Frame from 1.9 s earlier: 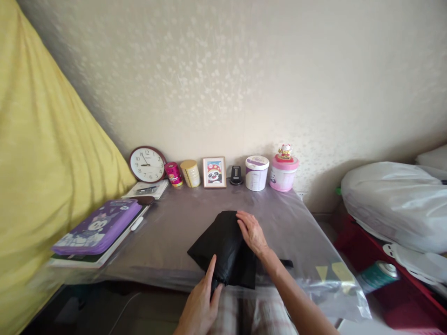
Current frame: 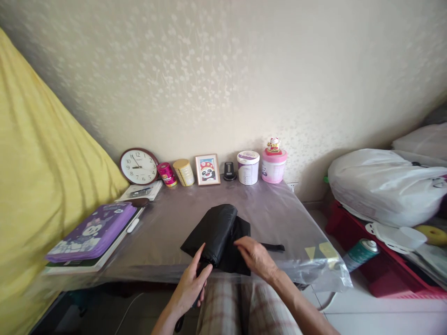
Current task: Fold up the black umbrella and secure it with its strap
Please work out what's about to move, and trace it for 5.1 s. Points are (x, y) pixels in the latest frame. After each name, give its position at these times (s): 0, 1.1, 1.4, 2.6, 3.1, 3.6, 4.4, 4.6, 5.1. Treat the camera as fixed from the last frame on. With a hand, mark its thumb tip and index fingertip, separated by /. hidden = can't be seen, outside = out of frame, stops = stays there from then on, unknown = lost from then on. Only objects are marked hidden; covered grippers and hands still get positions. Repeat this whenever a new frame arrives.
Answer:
right hand: (242, 248)/(236, 246) (249, 224)/(250, 229) (244, 218)/(244, 220) (215, 256)/(210, 244) (226, 222)/(222, 216) (246, 215)/(243, 212) (241, 221)/(241, 227) (239, 218)/(241, 225) (245, 216)/(250, 225)

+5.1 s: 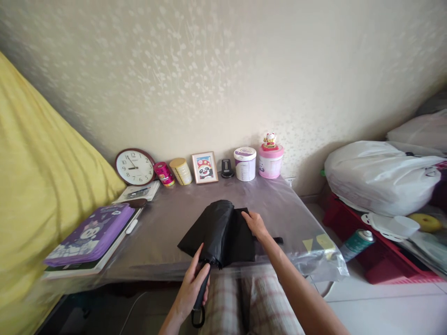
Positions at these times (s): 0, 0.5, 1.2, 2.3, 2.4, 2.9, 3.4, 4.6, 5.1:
left hand: (209, 262)/(200, 246) (213, 265)/(205, 247) (213, 266)/(203, 249) (214, 267)/(210, 249) (214, 266)/(210, 249) (213, 265)/(210, 246) (212, 265)/(208, 247) (204, 261)/(198, 246) (211, 263)/(204, 246)
right hand: (243, 212)/(249, 221) (231, 211)/(231, 213) (216, 245)/(212, 239) (218, 250)/(214, 235) (217, 251)/(212, 239) (223, 238)/(216, 232) (229, 217)/(223, 213) (239, 215)/(241, 223) (237, 211)/(240, 220)

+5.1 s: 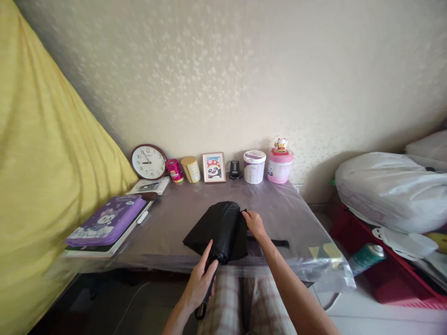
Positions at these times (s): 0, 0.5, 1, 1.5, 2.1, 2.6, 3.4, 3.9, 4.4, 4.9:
right hand: (243, 212)/(246, 221) (235, 213)/(234, 211) (226, 232)/(222, 226) (222, 243)/(216, 235) (221, 243)/(216, 235) (221, 243)/(215, 235) (236, 217)/(231, 211) (232, 223)/(228, 216) (237, 218)/(240, 214) (241, 216)/(241, 212)

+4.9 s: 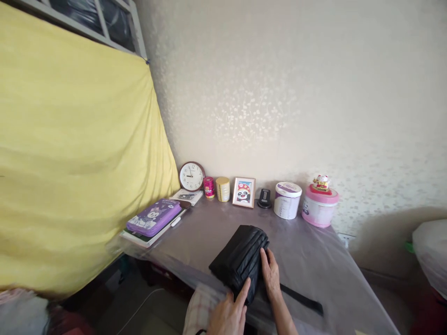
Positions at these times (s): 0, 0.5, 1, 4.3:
black folding umbrella: (242, 263) (255, 265) (255, 269) (244, 228)
left hand: (240, 308)/(247, 279) (249, 323)/(265, 287) (266, 326)/(257, 292) (238, 253)/(238, 246)
right hand: (262, 249)/(264, 246) (268, 249)/(273, 247) (271, 251)/(273, 248) (252, 209)/(254, 209)

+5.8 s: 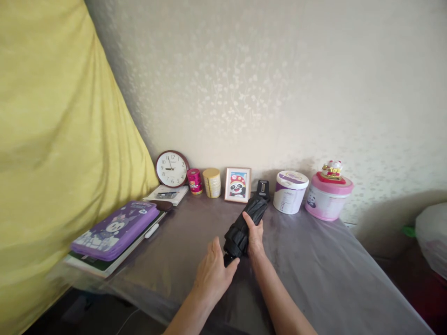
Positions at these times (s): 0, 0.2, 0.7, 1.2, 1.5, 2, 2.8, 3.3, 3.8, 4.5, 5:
black folding umbrella: (241, 233) (241, 234) (238, 234) (236, 238) (236, 241) (234, 243) (228, 243) (222, 241) (224, 247) (230, 253) (232, 253)
left hand: (233, 261)/(220, 243) (239, 259)/(226, 229) (240, 254)/(233, 234) (240, 258)/(238, 245) (242, 263)/(241, 253) (241, 265)/(239, 257) (235, 254)/(237, 257) (225, 253)/(229, 257) (227, 258)/(232, 261) (233, 269)/(238, 268) (235, 271)/(240, 268)
right hand: (245, 214)/(251, 214) (240, 215)/(248, 214) (239, 216)/(245, 212) (240, 215)/(242, 213) (242, 215)/(242, 213) (238, 215)/(236, 216) (247, 212)/(232, 212) (223, 230)/(217, 232) (219, 236)/(213, 231) (219, 239)/(211, 239) (220, 246)/(213, 242)

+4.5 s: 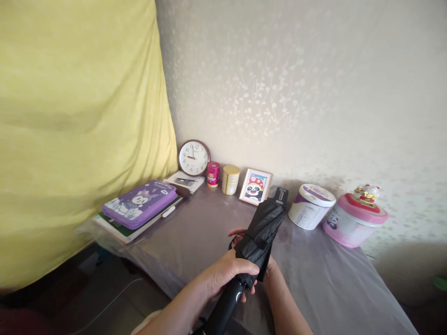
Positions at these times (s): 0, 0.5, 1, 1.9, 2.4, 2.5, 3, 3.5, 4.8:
black folding umbrella: (251, 253) (253, 254) (249, 249) (225, 234) (227, 234) (227, 234) (226, 236) (229, 238) (235, 251)
left hand: (256, 270)/(258, 270) (258, 273)/(260, 271) (255, 265)/(257, 264) (232, 247)/(228, 230) (234, 244)/(231, 237) (234, 244)/(231, 238) (233, 241)/(233, 243) (234, 242)/(237, 248) (240, 268)/(241, 246)
right hand: (241, 237)/(232, 235) (240, 244)/(233, 238) (238, 250)/(232, 244) (240, 237)/(244, 244) (247, 230)/(247, 235) (247, 229)/(249, 234) (247, 229)/(247, 222) (253, 230)/(251, 228) (255, 249)/(250, 246)

